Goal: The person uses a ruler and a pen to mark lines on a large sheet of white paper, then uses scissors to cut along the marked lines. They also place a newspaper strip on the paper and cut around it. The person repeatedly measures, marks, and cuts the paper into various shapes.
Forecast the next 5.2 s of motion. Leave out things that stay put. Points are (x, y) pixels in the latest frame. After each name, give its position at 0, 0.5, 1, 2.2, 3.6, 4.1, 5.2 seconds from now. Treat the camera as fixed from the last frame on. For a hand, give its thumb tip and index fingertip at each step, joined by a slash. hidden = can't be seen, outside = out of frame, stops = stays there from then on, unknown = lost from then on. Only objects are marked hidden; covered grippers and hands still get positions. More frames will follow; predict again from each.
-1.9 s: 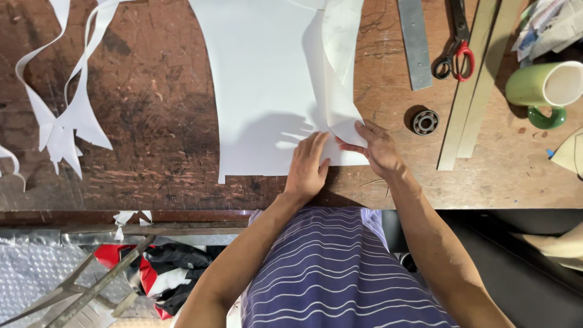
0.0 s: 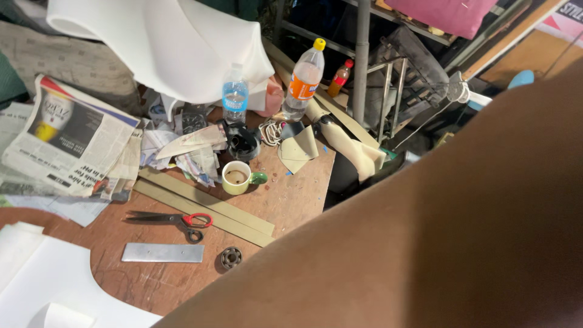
long curved white paper template: hidden hidden (136, 259) (129, 294) (140, 293) (145, 284) (158, 278)
flat gray metal plate: (163, 252) (163, 252) (163, 252) (163, 252) (163, 252) (163, 252) (167, 224)
right hand: (458, 180)/(452, 183) (444, 204)/(440, 202) (213, 314)/(214, 309) outside/(201, 315) (213, 316)/(214, 305) (215, 305)/(219, 300) (191, 216)/(192, 198)

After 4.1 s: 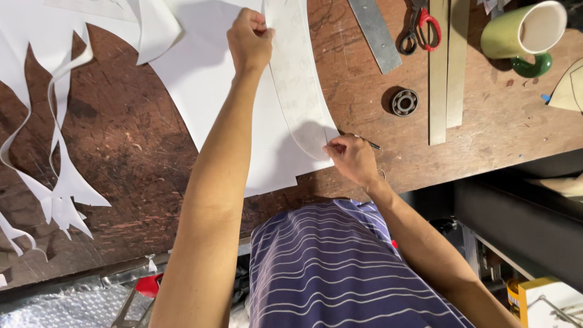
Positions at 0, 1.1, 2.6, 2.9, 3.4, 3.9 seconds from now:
long curved white paper template: (295, 71) (296, 75) (310, 80) stops
flat gray metal plate: (374, 29) (366, 32) (309, 109) stops
round metal ball bearing: (404, 102) (404, 102) (287, 32) stops
scissors with red and black handles: (419, 16) (419, 16) (419, 16) (419, 16) (461, 17) (475, 122)
short black pencil: (371, 144) (371, 144) (371, 144) (371, 144) (386, 143) (394, 105)
left hand: (272, 29)/(263, 21) (273, 32)/(262, 30) (313, 120)/(315, 105) (330, 124)/(328, 111) (358, 152)/(372, 130) (385, 114)/(384, 98)
right hand: (326, 147)/(329, 146) (369, 47)/(391, 29) (288, 53)/(282, 7) (374, 58)/(374, 25) (437, 51)/(454, 11) (430, 164)/(433, 135)

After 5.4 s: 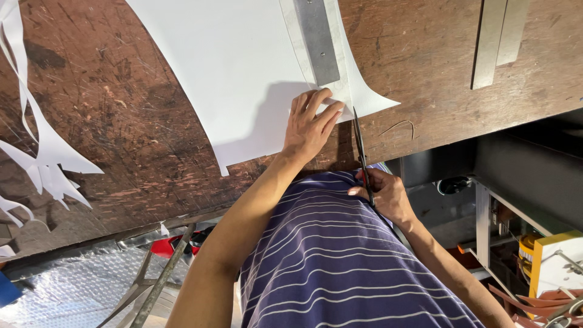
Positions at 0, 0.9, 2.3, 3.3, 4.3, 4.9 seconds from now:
scissors with red and black handles: (362, 157) (361, 154) (356, 141) (356, 127) (350, 107) (347, 100)
left hand: (340, 114)/(341, 104) (339, 114)/(339, 104) (339, 114)/(334, 104) (331, 110)/(327, 51) (332, 109)/(323, 47) (331, 109)/(323, 44)
right hand: (350, 194)/(359, 179) (349, 191)/(359, 179) (341, 176)/(351, 165) (339, 165)/(352, 155) (334, 149)/(344, 139) (332, 142)/(344, 134)

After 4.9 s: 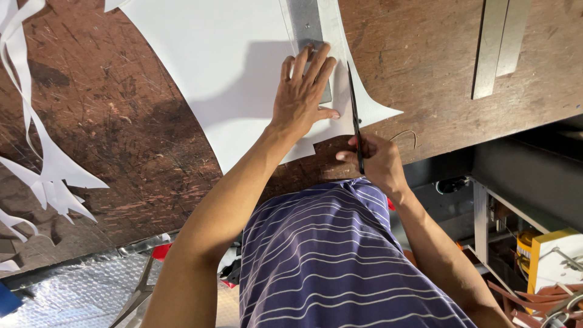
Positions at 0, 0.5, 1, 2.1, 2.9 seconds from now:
scissors with red and black handles: (356, 118) (354, 111) (354, 99) (352, 70) (353, 57)
left hand: (337, 122)/(329, 59) (335, 122)/(329, 52) (336, 123)/(329, 50) (324, 109)/(330, 52) (337, 43)/outside
right hand: (340, 157)/(351, 148) (337, 149)/(348, 138) (336, 139)/(347, 124) (335, 113)/(349, 99) (337, 101)/(346, 89)

